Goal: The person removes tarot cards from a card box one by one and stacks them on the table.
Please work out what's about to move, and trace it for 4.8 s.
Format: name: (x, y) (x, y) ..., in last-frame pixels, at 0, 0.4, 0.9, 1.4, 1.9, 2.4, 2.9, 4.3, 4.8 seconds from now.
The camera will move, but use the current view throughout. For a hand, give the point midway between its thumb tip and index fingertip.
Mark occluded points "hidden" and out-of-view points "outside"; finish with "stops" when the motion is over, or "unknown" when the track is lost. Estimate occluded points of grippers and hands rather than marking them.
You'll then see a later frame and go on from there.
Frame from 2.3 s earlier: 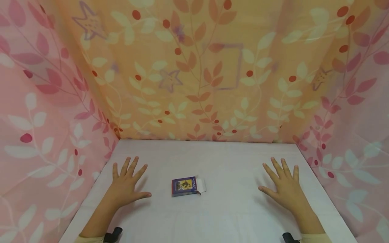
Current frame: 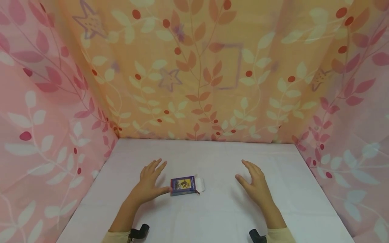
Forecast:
left hand: (168, 177) (175, 179) (180, 178) (180, 182) (181, 186) (181, 186) (181, 185) (185, 188) (186, 189)
right hand: (239, 169) (234, 170) (228, 171) (220, 171) (211, 172) (205, 174) (200, 178) (199, 185) (199, 183)

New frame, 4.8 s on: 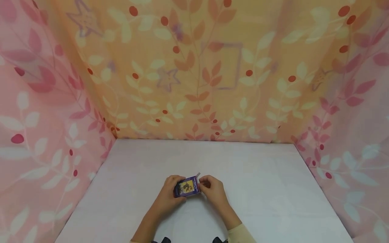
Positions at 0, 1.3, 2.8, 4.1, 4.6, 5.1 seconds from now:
tarot card with orange and yellow figure: hidden (197, 180) (205, 175) (218, 168) stops
right hand: (198, 185) (198, 179) (215, 168) (220, 157) (218, 158) (216, 158)

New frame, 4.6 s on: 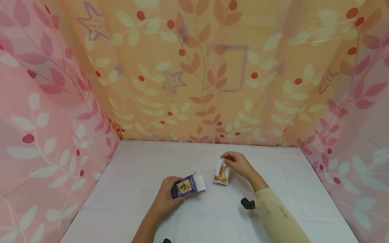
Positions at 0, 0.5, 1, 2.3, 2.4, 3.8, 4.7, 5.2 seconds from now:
right hand: (222, 160) (220, 161) (219, 160) (219, 164) (219, 164) (214, 174) (204, 189) (202, 191)

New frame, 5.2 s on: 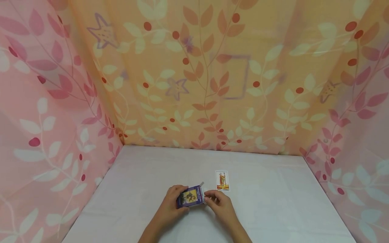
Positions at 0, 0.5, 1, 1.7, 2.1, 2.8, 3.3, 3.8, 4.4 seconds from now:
right hand: (204, 198) (203, 198) (204, 199) (204, 198) (206, 196) (208, 195) (211, 194) (214, 189) (216, 184)

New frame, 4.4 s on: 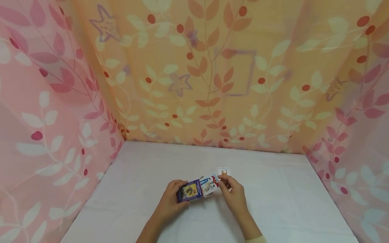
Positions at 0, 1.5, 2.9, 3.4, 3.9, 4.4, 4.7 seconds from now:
tarot card with red wings and blue figure: (210, 184) (223, 178) stops
right hand: (218, 181) (232, 170) (227, 164) stops

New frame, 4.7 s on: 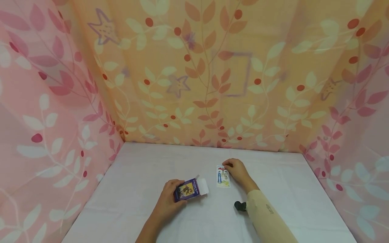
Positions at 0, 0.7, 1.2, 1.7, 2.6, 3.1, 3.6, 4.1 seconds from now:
right hand: (224, 166) (223, 166) (225, 167) (223, 173) (213, 185) (206, 187) (202, 192) (201, 193)

